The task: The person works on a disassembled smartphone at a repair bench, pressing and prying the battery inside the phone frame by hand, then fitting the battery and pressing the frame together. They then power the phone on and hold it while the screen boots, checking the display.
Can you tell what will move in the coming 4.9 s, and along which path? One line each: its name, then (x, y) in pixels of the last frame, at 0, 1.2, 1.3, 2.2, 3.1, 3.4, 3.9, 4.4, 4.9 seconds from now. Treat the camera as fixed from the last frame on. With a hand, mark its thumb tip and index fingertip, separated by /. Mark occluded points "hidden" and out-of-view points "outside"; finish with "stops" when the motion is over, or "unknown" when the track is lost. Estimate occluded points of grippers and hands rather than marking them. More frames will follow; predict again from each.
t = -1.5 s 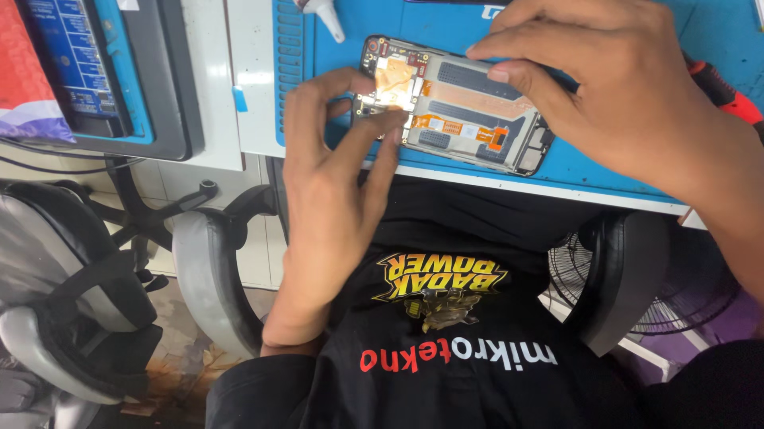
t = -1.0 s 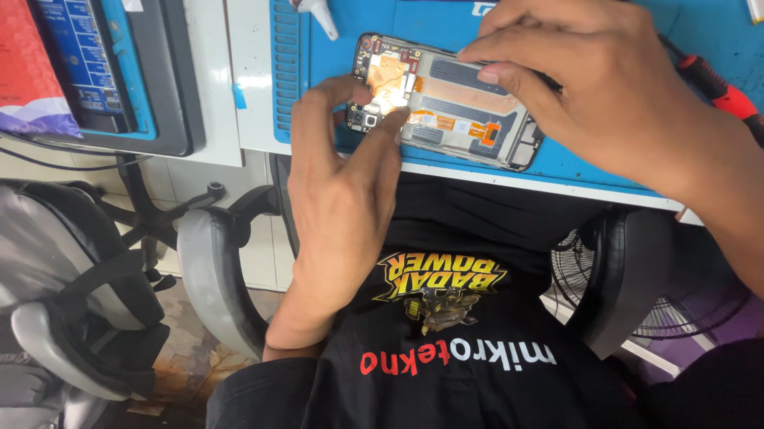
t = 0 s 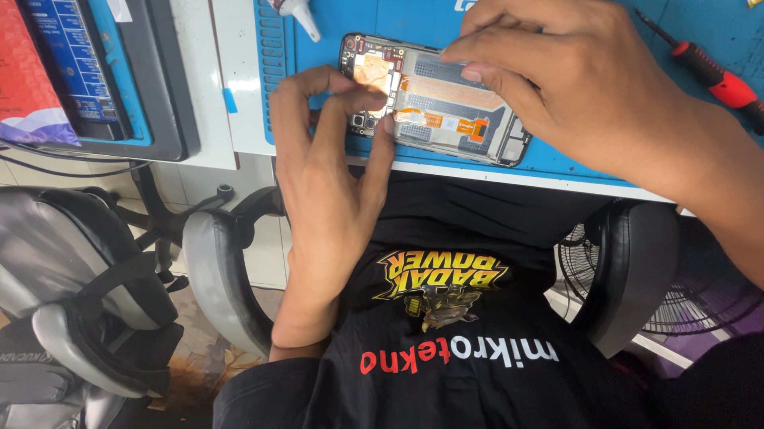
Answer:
opened smartphone frame with circuit board: (434, 100) (437, 123) (432, 122) (437, 117) (460, 129) (463, 133) (472, 140) (439, 152) (408, 179)
left hand: (386, 124)/(372, 109) (415, 132)/(373, 101) (414, 131)/(374, 102) (440, 165)/(448, 129) (449, 172)/(466, 152) (454, 176)/(471, 156) (457, 187)/(459, 151) (392, 190)/(386, 165) (382, 184)/(363, 177)
right hand: (471, 74)/(461, 58) (473, 151)/(447, 66) (469, 148)/(444, 63) (460, 140)/(438, 62) (489, 158)/(457, 82) (497, 161)/(460, 82) (505, 159)/(471, 87) (477, 186)/(462, 120) (439, 169)/(425, 148)

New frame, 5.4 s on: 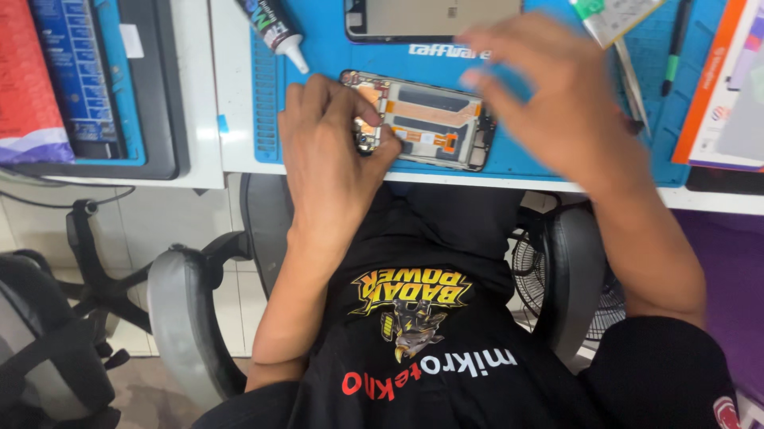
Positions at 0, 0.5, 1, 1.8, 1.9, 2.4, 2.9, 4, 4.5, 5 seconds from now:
opened smartphone frame with circuit board: (414, 120) (413, 146) (391, 142) (363, 131) (362, 131) (402, 140) (452, 120) (472, 174) (467, 193) (464, 193)
silver phone battery with yellow tape: (617, 14) (613, 27) (436, 138) (390, 141) (391, 140) (432, 146) (473, 136) (478, 211) (462, 232) (463, 232)
left hand: (387, 134)/(371, 122) (386, 168)/(364, 125) (352, 179)/(352, 87) (340, 171)/(334, 58) (343, 172)/(332, 56) (375, 188)/(327, 64) (472, 179)/(399, 94) (459, 271)/(388, 152) (438, 275)/(383, 159) (419, 250)/(389, 164)
right hand: (481, 84)/(489, 58) (596, 51)/(637, 20) (435, 172)/(434, 83) (416, 152)/(397, 98) (420, 156)/(408, 100) (445, 159)/(462, 119) (481, 134)/(501, 89) (538, 231)/(554, 209) (506, 255)/(539, 218) (508, 250)/(528, 219)

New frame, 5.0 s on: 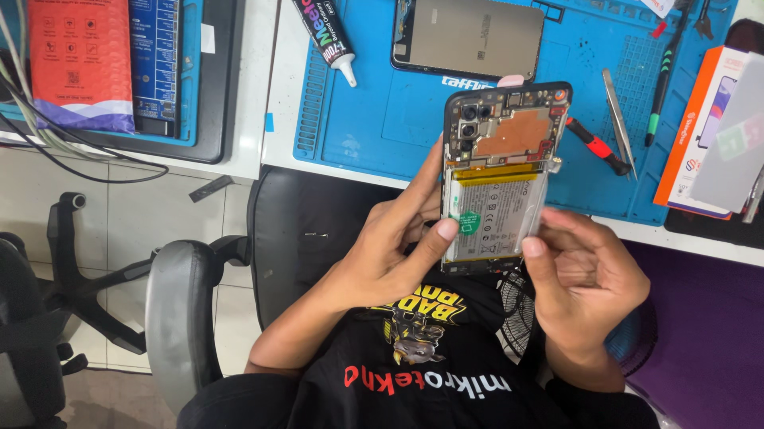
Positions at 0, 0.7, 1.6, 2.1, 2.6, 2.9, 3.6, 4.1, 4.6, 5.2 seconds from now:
opened smartphone frame with circuit board: (499, 176) (520, 208) (519, 209) (518, 208) (517, 207) (515, 209) (496, 202) (502, 207) (497, 196) (513, 198)
silver phone battery with yellow tape: (494, 212) (508, 234) (507, 236) (506, 234) (505, 234) (503, 234) (486, 234) (492, 238) (492, 227) (504, 226)
left hand: (453, 224)/(437, 138) (472, 251)/(472, 172) (471, 250)/(472, 172) (471, 249)/(471, 171) (473, 249)/(473, 173) (473, 249)/(472, 171) (444, 214)/(450, 156) (459, 225)/(457, 161) (470, 218)/(457, 146) (478, 234)/(469, 165)
right hand: (531, 239)/(552, 209) (506, 209)/(551, 148) (506, 219)/(525, 199) (505, 217)/(522, 191) (507, 218)/(519, 198) (508, 218)/(518, 198) (541, 224)/(525, 172) (531, 227)/(530, 176) (526, 206)/(535, 157) (505, 203)/(525, 152)

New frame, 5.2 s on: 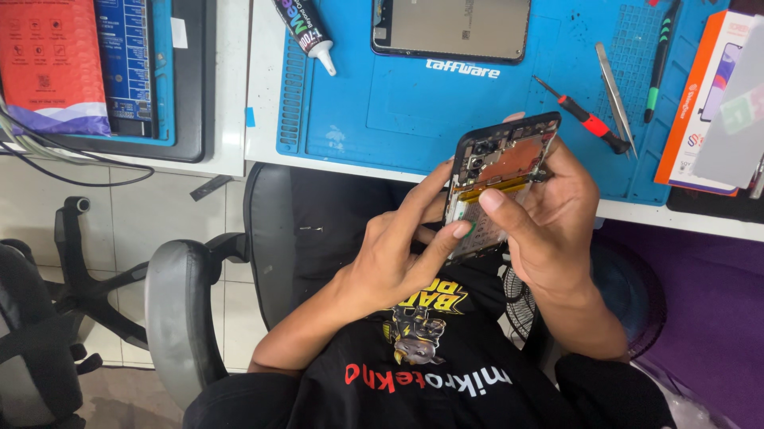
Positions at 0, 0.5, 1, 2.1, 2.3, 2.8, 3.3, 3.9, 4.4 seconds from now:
opened smartphone frame with circuit board: (495, 187) (495, 186) (496, 187) (490, 193) (490, 193) (471, 186) (471, 188) (470, 185) (426, 199)
silver phone battery with yellow tape: (487, 217) (487, 216) (486, 217) (481, 225) (481, 225) (465, 216) (465, 220) (463, 214) (428, 230)
left hand: (462, 226)/(448, 154) (462, 225)/(445, 154) (461, 228)/(445, 155) (454, 227)/(442, 154) (456, 228)/(441, 154) (438, 213)/(424, 145) (433, 211)/(422, 144) (440, 203)/(411, 133) (382, 251)/(363, 180)
right hand: (487, 193)/(507, 138) (484, 189)/(503, 136) (484, 191)/(498, 136) (480, 194)/(487, 166) (480, 193)/(488, 172) (483, 200)/(481, 142) (510, 201)/(498, 152) (468, 228)/(524, 156) (429, 267)/(474, 147)

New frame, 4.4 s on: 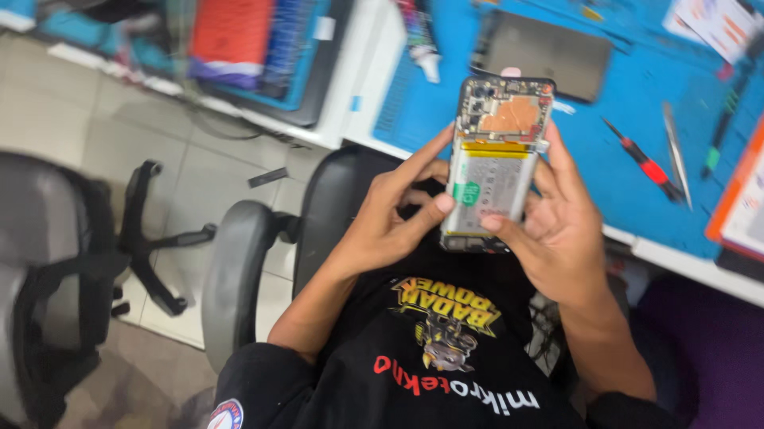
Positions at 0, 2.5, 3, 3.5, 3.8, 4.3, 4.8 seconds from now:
opened smartphone frame with circuit board: (495, 160) outside outside outside (6, 198) (404, 178) (510, 193)
silver phone battery with yellow tape: (491, 188) outside outside outside (6, 234) (391, 202) (491, 206)
left hand: (446, 201)/(443, 137) outside outside outside outside (401, 196)/(408, 142) (508, 207)/(517, 168)

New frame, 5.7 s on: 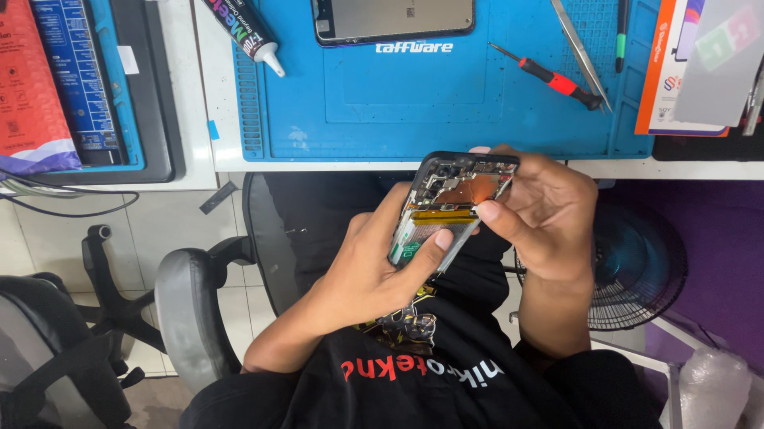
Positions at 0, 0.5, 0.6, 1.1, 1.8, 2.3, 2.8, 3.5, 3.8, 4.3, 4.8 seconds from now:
opened smartphone frame with circuit board: (444, 214) (444, 206) (442, 199) (456, 185) (428, 261) (423, 258) (418, 252) (410, 259) stops
silver phone battery with yellow tape: (432, 236) (433, 231) (430, 225) (470, 212) (460, 264) (454, 262) (447, 259) (441, 261) stops
left hand: (449, 237)/(445, 199) (448, 223)/(442, 189) (448, 220)/(441, 174) (416, 235)/(423, 139) (390, 260)/(397, 227) (394, 258)/(398, 224) (380, 274)/(398, 250) (359, 259)/(388, 254) (356, 259)/(390, 256) (379, 269)/(401, 249) (367, 280)/(394, 255)
right hand: (485, 202)/(485, 152) (481, 196)/(502, 144) (475, 185)/(495, 127) (430, 250)/(493, 141) (462, 321)/(444, 191) (458, 319)/(440, 188) (453, 317)/(437, 181) (450, 322)/(427, 178) (449, 323)/(429, 181) (453, 322)/(427, 180) (445, 322)/(421, 176)

